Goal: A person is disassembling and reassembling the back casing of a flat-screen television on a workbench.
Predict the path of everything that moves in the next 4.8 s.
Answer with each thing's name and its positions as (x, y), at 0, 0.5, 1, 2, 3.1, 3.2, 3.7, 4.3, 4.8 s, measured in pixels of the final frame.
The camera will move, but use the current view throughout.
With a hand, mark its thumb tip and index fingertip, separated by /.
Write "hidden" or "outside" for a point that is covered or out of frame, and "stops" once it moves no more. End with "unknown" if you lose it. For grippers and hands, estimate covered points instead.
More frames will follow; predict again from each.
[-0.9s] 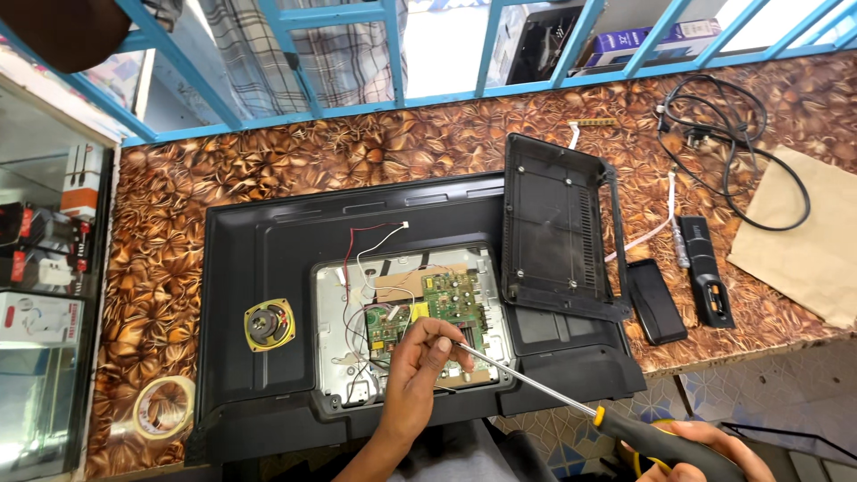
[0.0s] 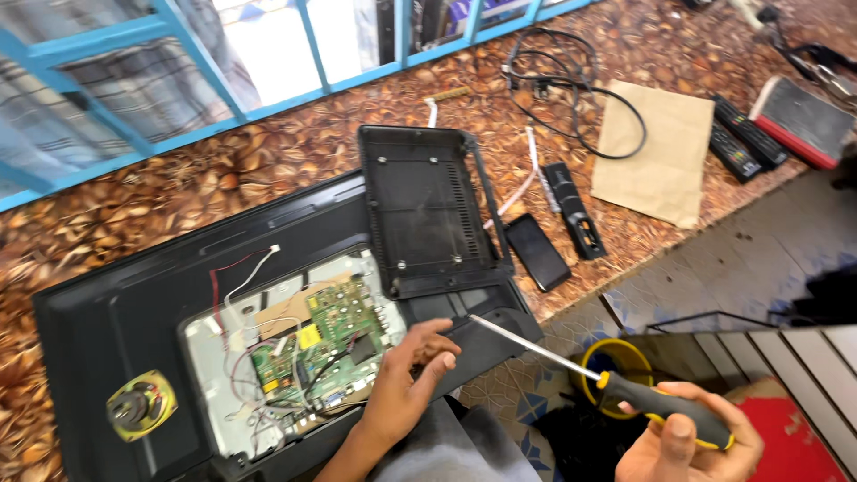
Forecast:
yellow and black screwdriver: (605, 382) (651, 353) (632, 325) hidden (625, 332) (610, 320) (614, 319) (616, 320) (603, 323)
left hand: (450, 355)/(451, 324) (512, 368)/(515, 320) (507, 362)/(517, 315) stops
right hand: (686, 414)/(716, 402) (681, 366)/(734, 355) (644, 342)/(683, 320) (635, 339)/(610, 297) (645, 351)/(589, 308) (619, 331)/(612, 297) (640, 355)/(589, 303) (625, 350)/(591, 307) (612, 342)/(596, 310)

